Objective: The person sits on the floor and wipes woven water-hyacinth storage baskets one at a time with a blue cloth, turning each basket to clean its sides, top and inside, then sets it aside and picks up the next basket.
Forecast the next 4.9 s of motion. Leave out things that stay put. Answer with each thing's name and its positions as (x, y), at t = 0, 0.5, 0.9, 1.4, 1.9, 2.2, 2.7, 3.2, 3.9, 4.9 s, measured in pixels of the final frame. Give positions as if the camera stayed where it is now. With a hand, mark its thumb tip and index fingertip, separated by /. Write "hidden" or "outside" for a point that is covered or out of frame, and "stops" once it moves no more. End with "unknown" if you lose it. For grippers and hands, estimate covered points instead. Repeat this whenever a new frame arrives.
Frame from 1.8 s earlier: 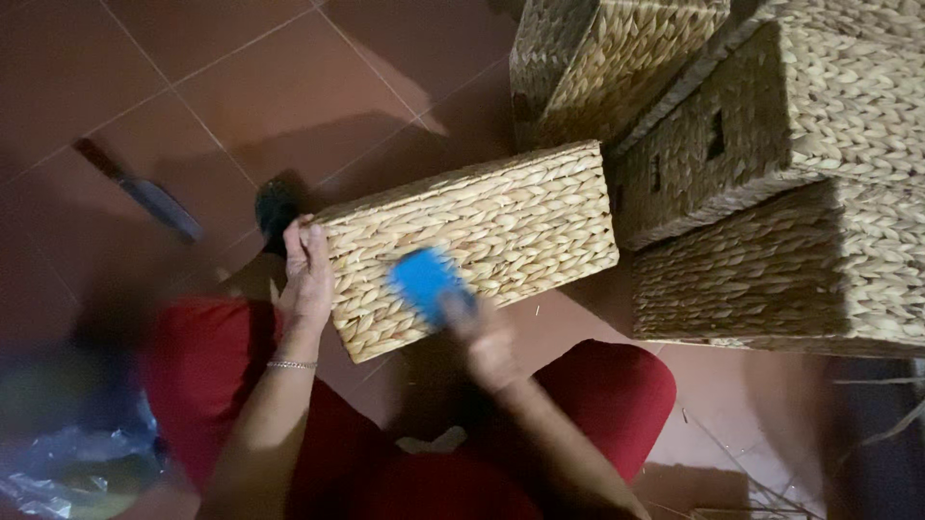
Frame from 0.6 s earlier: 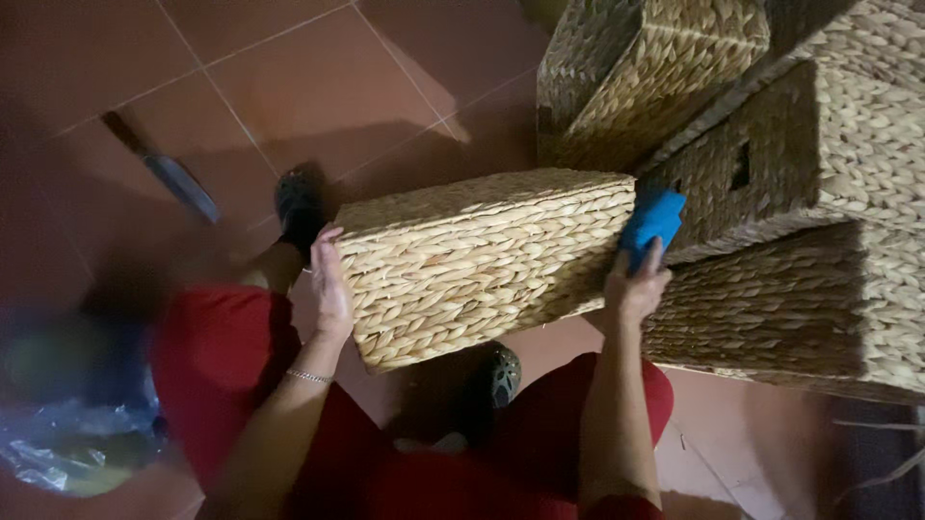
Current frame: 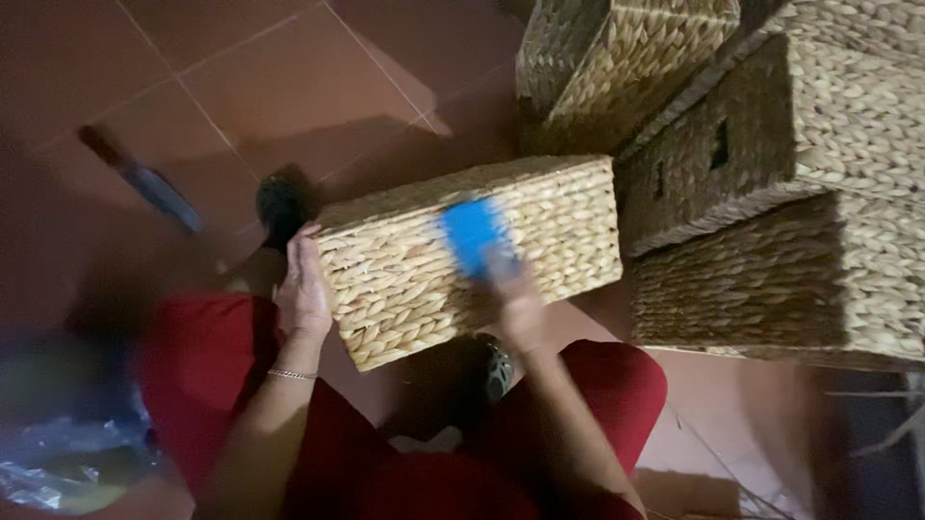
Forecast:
woven water-hyacinth basket: (468, 257) (465, 253) (469, 249) (473, 247) (475, 244) (477, 244) (470, 251) (471, 267) (472, 296) (465, 264)
blue cloth: (474, 237) (450, 262) (501, 253) (413, 290) (593, 248) (512, 256) (525, 249) (408, 281) (658, 237) (546, 237)
left hand: (302, 245)/(313, 235) (297, 237)/(310, 227) (303, 236)/(314, 225) (306, 231)/(316, 221) (310, 225)/(322, 213) (306, 233)/(317, 222) (314, 232)/(315, 221) (312, 255)/(317, 247) (339, 290)/(329, 282) (357, 278)/(368, 291)
right hand: (502, 288)/(490, 252) (476, 310)/(469, 272) (520, 304)/(526, 265) (436, 342)/(430, 300) (573, 286)/(598, 256) (501, 309)/(514, 270) (538, 297)/(546, 264) (427, 326)/(420, 291) (661, 250)/(667, 234) (527, 271)/(543, 254)

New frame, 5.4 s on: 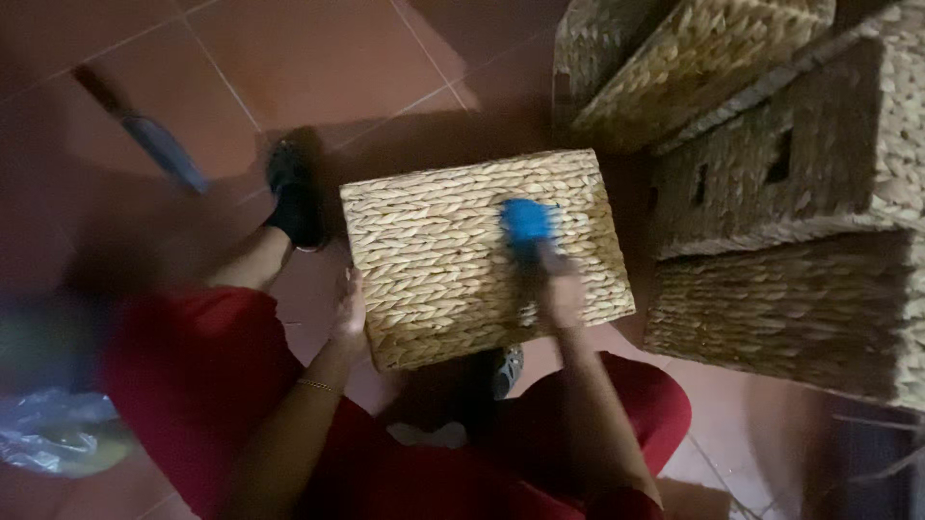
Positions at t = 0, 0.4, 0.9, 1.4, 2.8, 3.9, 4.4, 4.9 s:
woven water-hyacinth basket: (484, 256) (484, 259) (481, 263) (495, 228) (493, 283) (505, 265) (506, 263) (497, 267)
blue cloth: (528, 228) (643, 206) (637, 205) (659, 234) (659, 197) (512, 270) (638, 240) (677, 245)
left hand: (353, 262)/(367, 255) (341, 215)/(329, 216) (344, 212)/(341, 205) (394, 298)/(348, 253) (426, 385)/(372, 328) (399, 355)/(385, 314) (387, 337)/(380, 312) (381, 329)/(389, 305)
right hand: (549, 272)/(546, 241) (629, 221)/(655, 205) (638, 206)/(651, 195) (669, 231)/(684, 225) (641, 235)/(661, 207) (524, 334)/(524, 303) (641, 284)/(655, 259) (694, 253)/(694, 243)

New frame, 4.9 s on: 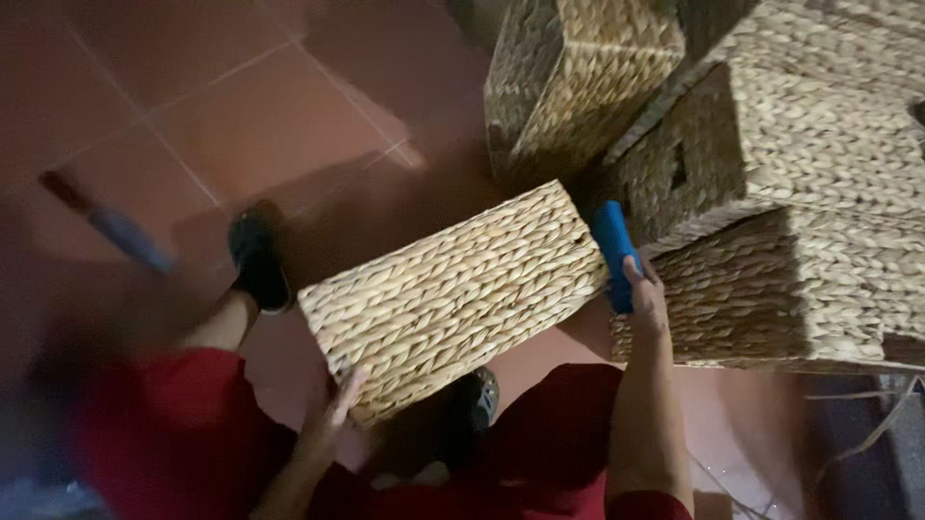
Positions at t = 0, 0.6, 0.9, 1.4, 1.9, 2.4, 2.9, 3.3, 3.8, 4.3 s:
woven water-hyacinth basket: (455, 299) (499, 245) (458, 267) (477, 286) (486, 277) (473, 289) (462, 289) (465, 274) (447, 297) (383, 337)
blue cloth: (616, 254) (570, 226) (395, 349) (460, 273) (365, 359) (553, 176) (540, 201) (420, 304) (611, 191) (529, 269)
left hand: (350, 374)/(357, 351) (386, 340)/(400, 335) (331, 322)/(354, 310) (388, 251)/(381, 273) (378, 235)/(374, 253) (380, 242)/(387, 262) (383, 247)/(385, 270) (367, 243)/(360, 262) (345, 265)/(354, 274) (253, 322)/(269, 325)
right hand: (631, 259)/(630, 250) (595, 296)/(617, 258) (449, 401)/(433, 353) (503, 323)/(504, 277) (435, 409)/(414, 386) (540, 235)/(558, 197) (574, 246)/(582, 211) (472, 367)/(467, 338) (608, 232)/(622, 202) (534, 280)/(531, 267)

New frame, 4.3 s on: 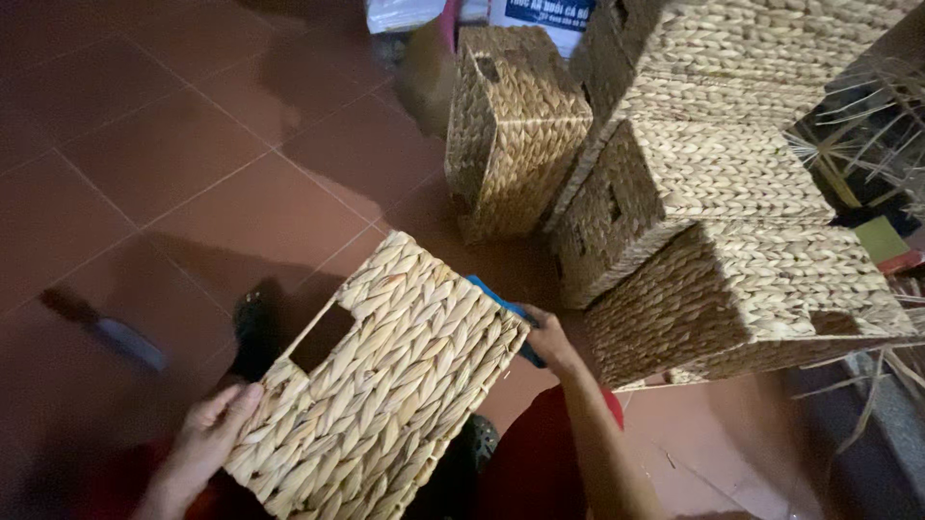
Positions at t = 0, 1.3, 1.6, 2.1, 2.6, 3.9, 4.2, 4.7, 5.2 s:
woven water-hyacinth basket: (379, 390) (409, 341) (402, 351) (403, 351) (407, 350) (407, 342) (403, 339) (410, 333) (412, 335)
blue cloth: (504, 309) (443, 328) (322, 442) (458, 249) (403, 304) (363, 415) (383, 389) (398, 325) (442, 240)
left hand: (255, 392)/(270, 395) (270, 379)/(283, 384) (273, 391)/(284, 399) (302, 380)/(292, 391) (304, 376)/(306, 398) (302, 375)/(291, 387) (271, 378)/(279, 383) (273, 414)/(271, 424) (268, 413)/(272, 411)
right hand: (510, 318)/(507, 308) (464, 358)/(464, 328) (384, 460)/(358, 429) (465, 306)/(466, 278) (444, 341)/(434, 314) (417, 447)/(404, 423) (432, 410)/(422, 383) (441, 354)/(425, 339) (465, 265)/(467, 247)

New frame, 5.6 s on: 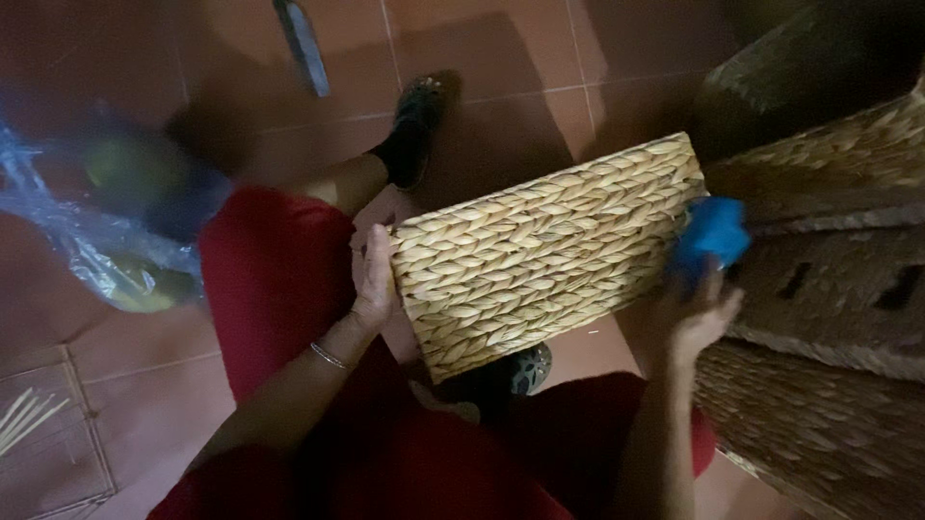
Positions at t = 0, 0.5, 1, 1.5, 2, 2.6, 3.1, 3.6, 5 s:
woven water-hyacinth basket: (546, 253) (561, 244) (545, 256) (527, 263) (508, 210) (510, 247) (528, 296) (527, 281) (568, 252)
blue cloth: (711, 238) (464, 280) (579, 252) (631, 247) (697, 255) (696, 248) (709, 282) (443, 278) (694, 326)
left hand: (375, 229)/(416, 226) (394, 226)/(385, 205) (393, 236)/(386, 219) (380, 246)/(376, 224) (352, 156)/(368, 182) (343, 172)/(390, 181) (396, 206)/(408, 217) (403, 230)/(405, 236) (442, 246)/(452, 240)
right hand: (689, 272)/(710, 252) (509, 334)/(499, 301) (604, 315)/(590, 285) (640, 302)/(657, 280) (699, 265)/(711, 257) (708, 250)/(712, 240) (707, 288)/(726, 282) (455, 333)/(456, 300) (645, 337)/(682, 329)

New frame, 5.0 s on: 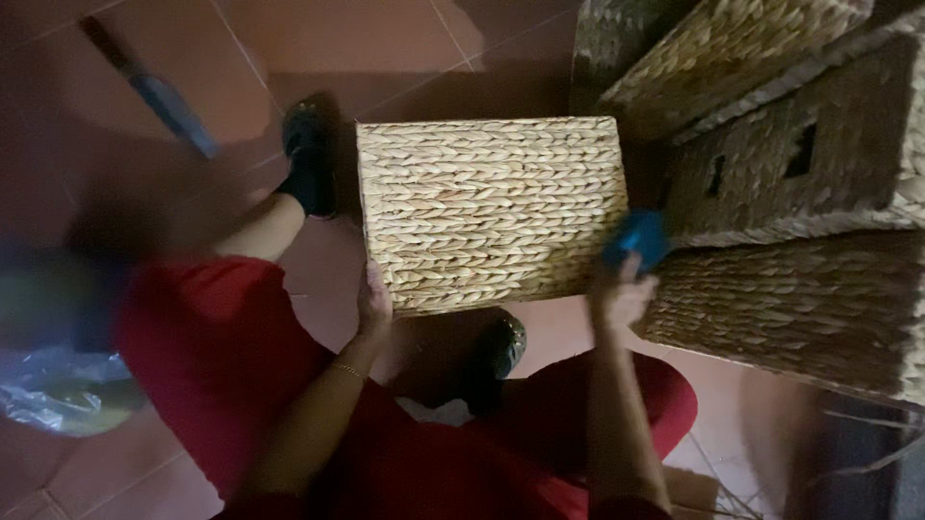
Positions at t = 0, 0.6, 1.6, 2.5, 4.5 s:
blue cloth: (637, 241) (590, 234) (637, 184) (634, 172) (385, 261)
right hand: (598, 268)/(628, 248) (579, 270)/(603, 243) (629, 208)/(658, 181) (603, 206)/(649, 165) (389, 308)/(401, 279)

